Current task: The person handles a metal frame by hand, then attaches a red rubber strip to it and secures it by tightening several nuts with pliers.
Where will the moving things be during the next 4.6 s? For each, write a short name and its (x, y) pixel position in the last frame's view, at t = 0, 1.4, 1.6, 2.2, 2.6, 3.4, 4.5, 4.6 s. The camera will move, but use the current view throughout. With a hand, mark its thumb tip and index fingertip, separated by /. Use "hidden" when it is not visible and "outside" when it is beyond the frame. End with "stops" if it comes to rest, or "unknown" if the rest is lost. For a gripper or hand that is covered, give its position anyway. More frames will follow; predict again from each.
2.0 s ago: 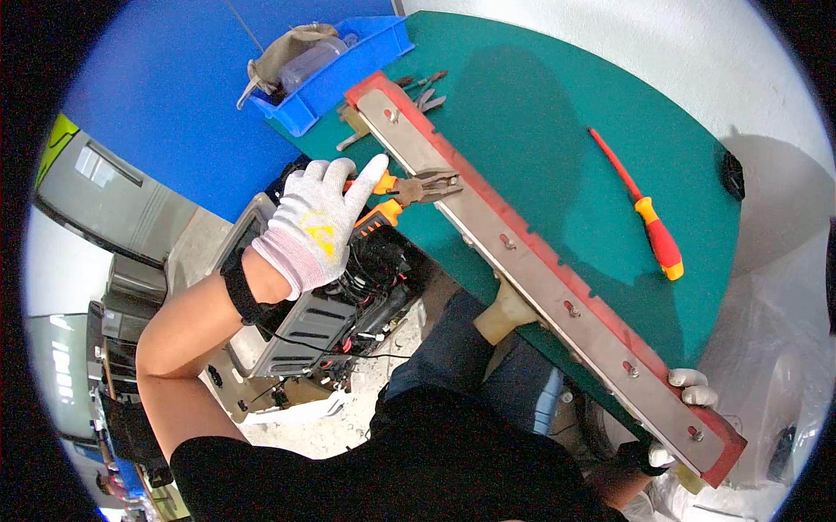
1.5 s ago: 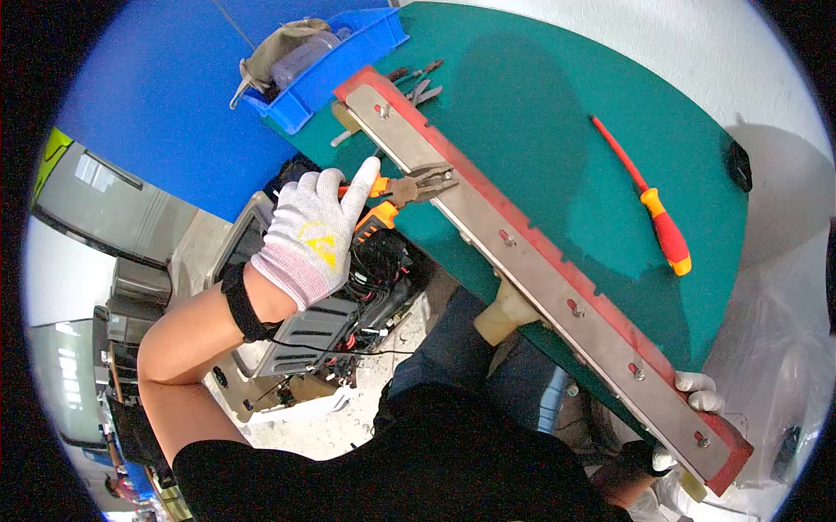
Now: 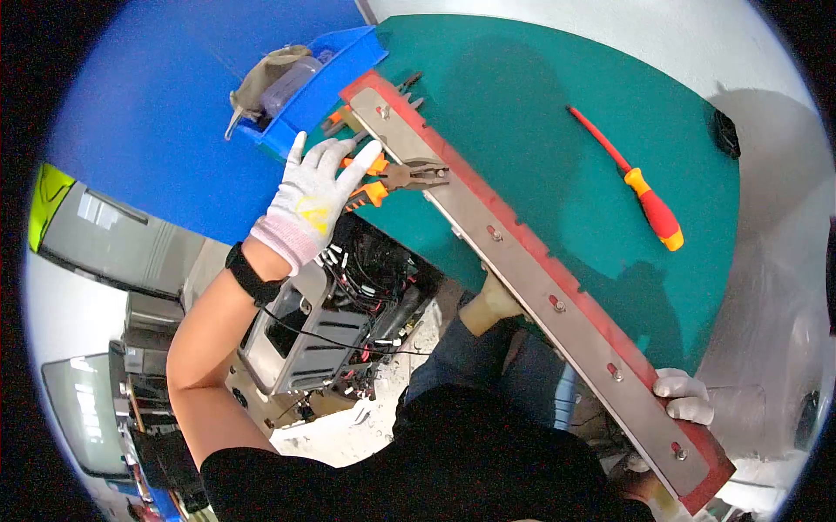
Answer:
orange-handled combination pliers: (383, 179) (403, 212) (381, 191) (379, 163) (378, 160) (387, 150) (382, 182) (381, 182)
long metal frame with red rubber strip: (525, 266) (527, 266) (528, 265) (530, 263) (539, 277) (539, 276) stops
left hand: (324, 192)/(376, 141) (363, 250)/(369, 190) (334, 209)/(368, 156) (329, 165)/(384, 128) (318, 165)/(387, 123) (335, 144)/(393, 109) (332, 184)/(377, 139) (332, 185)/(378, 140)
right hand: (624, 463)/(669, 413) (613, 463)/(670, 410) (614, 462)/(671, 408) (622, 474)/(667, 390) (656, 456)/(712, 363) (624, 468)/(717, 366) (705, 402)/(700, 364) (700, 404)/(699, 365)

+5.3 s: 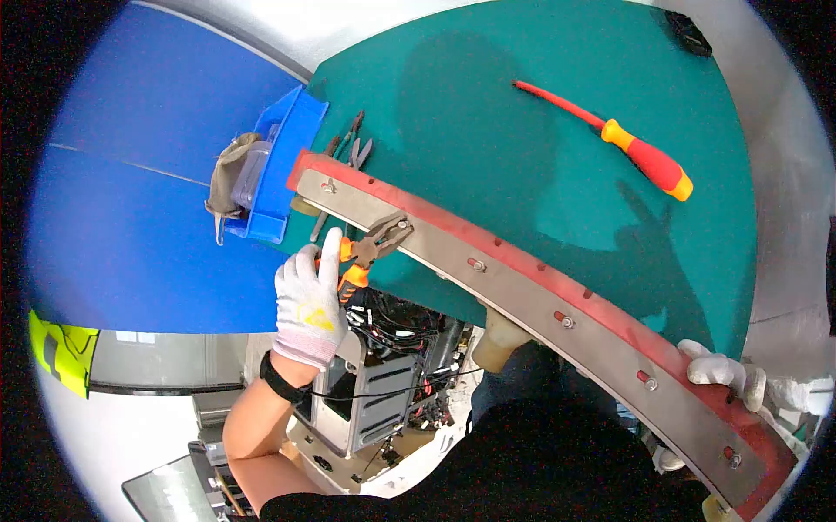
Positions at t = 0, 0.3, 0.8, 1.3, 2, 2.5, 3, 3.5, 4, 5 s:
orange-handled combination pliers: (357, 260) (356, 263) (367, 272) (374, 273) (348, 239) (353, 251) (371, 264) (385, 274) (358, 238) (367, 239)
long metal frame with red rubber strip: (533, 296) (532, 297) (533, 300) (537, 307) (528, 299) (529, 297) (530, 314) (536, 326) (529, 285) (533, 287)
left hand: (328, 289)/(333, 229) (331, 295)/(330, 237) (357, 317)/(335, 253) (371, 326)/(336, 261) (309, 267)/(339, 199) (319, 285)/(336, 219) (353, 314)/(334, 245) (384, 325)/(345, 262) (324, 257)/(326, 231) (339, 262)/(340, 242)
right hand: (708, 408)/(691, 378) (714, 420)/(692, 383) (634, 465)/(675, 397) (643, 459)/(664, 401) (654, 466)/(679, 380) (693, 440)/(687, 406) (617, 476)/(671, 438) (616, 473)/(681, 435) (670, 393)/(664, 351) (739, 415)/(721, 389)

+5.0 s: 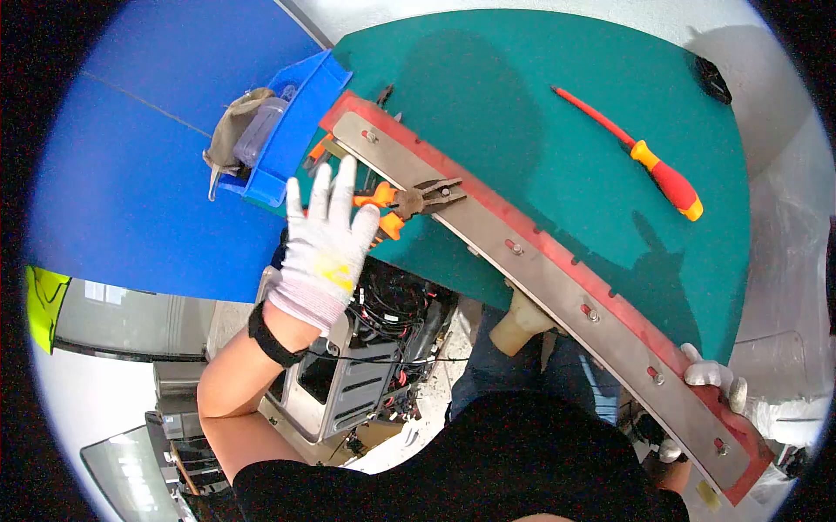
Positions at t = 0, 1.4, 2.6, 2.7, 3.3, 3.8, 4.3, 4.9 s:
orange-handled combination pliers: (392, 209) (395, 211) (436, 216) (432, 216) (397, 206) (397, 214) stops
long metal frame with red rubber strip: (551, 279) (552, 275) (548, 359) (543, 360) (546, 282) (549, 272) (560, 266) (561, 263)
left hand: (358, 228)/(363, 208) (350, 258)/(378, 174) (420, 282)/(390, 205) (417, 284)/(387, 206) (351, 239)/(380, 169) (359, 232)/(370, 204) (364, 234)/(369, 216) (374, 241)/(375, 219)
right hand: (731, 407)/(717, 384) (723, 404)/(698, 361) (591, 495)/(670, 434) (588, 494)/(666, 436) (645, 455)/(717, 382) (697, 428)/(709, 381) (667, 447)/(732, 353) (735, 384)/(757, 334)

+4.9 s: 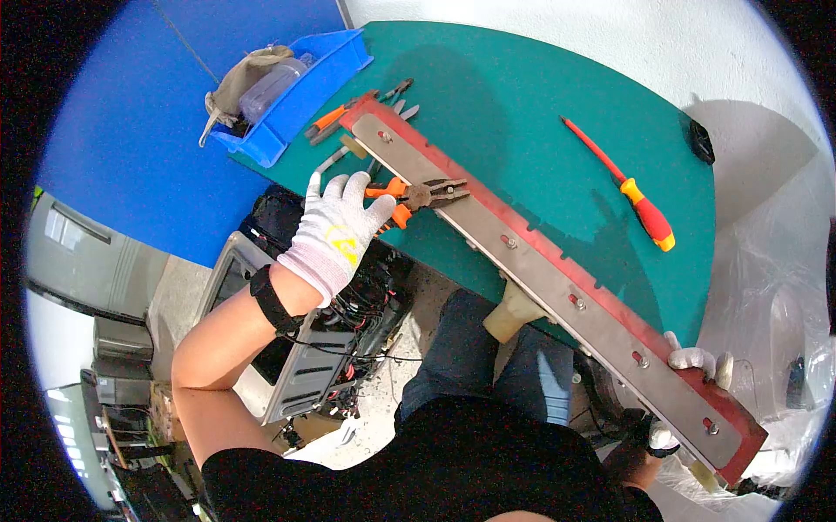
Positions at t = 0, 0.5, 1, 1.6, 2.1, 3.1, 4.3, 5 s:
orange-handled combination pliers: (401, 200) (403, 203) (417, 211) (432, 216) (404, 189) (408, 209) (421, 221) (403, 201)
long metal frame with red rubber strip: (545, 270) (543, 270) (542, 274) (538, 313) (544, 272) (558, 270) (550, 302) (547, 269)
left hand: (374, 217)/(378, 197) (371, 222)/(379, 204) (386, 248)/(393, 221) (418, 279)/(416, 235) (375, 208)/(377, 194) (378, 231)/(383, 210) (403, 279)/(404, 230) (365, 224)/(379, 205)
right hand: (695, 387)/(715, 347) (725, 376)/(684, 372) (659, 379)/(647, 351) (594, 456)/(697, 389) (647, 445)/(712, 354) (738, 362)/(699, 372) (609, 444)/(707, 371) (694, 406)/(707, 357)

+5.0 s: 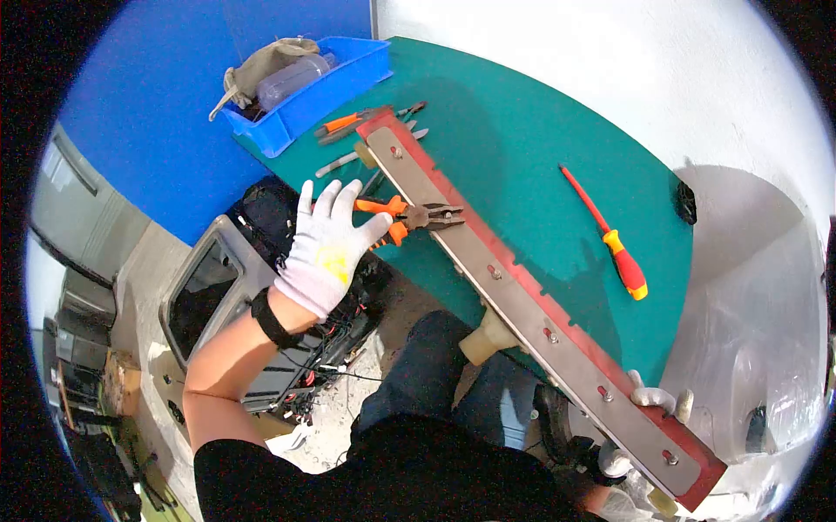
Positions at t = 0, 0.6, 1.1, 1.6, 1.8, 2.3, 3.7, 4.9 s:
orange-handled combination pliers: (400, 218) (402, 223) (401, 224) (404, 231) (410, 233) (419, 241) (399, 220) (405, 232)
long metal frame with red rubber strip: (525, 303) (531, 308) (525, 304) (522, 304) (521, 308) (527, 334) (522, 310) (520, 303)
left hand: (360, 233)/(376, 217) (365, 240)/(381, 220) (352, 245)/(379, 223) (360, 264)/(384, 235) (368, 272)/(389, 238) (400, 302)/(400, 250) (345, 248)/(382, 215) (358, 271)/(378, 229)
right hand: (653, 440)/(669, 396) (669, 410)/(649, 399) (666, 439)/(661, 401) (628, 452)/(645, 418) (634, 423)/(605, 393) (550, 485)/(618, 424) (670, 418)/(627, 418) (636, 419)/(633, 396)

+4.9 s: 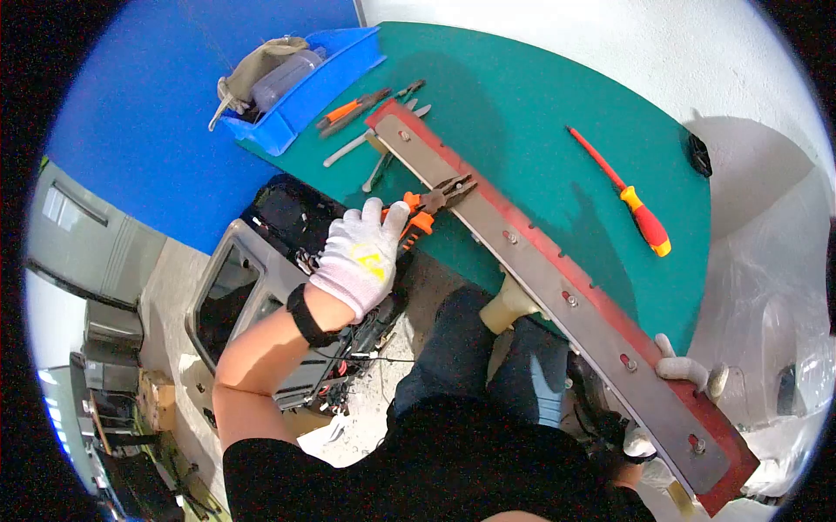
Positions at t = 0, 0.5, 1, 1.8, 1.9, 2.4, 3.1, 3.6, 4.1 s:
orange-handled combination pliers: (421, 209) (430, 215) (413, 199) (335, 221) (322, 234) (295, 219) (398, 203) (392, 202) (390, 199)
left hand: (378, 254)/(393, 209) (410, 273)/(412, 224) (368, 229)/(395, 197) (351, 273)/(351, 243) (333, 283)/(342, 240) (315, 263)/(307, 220) (343, 237)/(380, 203) (338, 250)/(379, 203) (329, 245)/(376, 197)
right hand: (671, 380)/(666, 356) (668, 382)/(645, 364) (678, 388)/(703, 327) (684, 366)/(694, 325) (689, 360)/(692, 323) (677, 362)/(701, 316) (677, 384)/(731, 327) (683, 369)/(718, 325) (675, 390)/(717, 326)

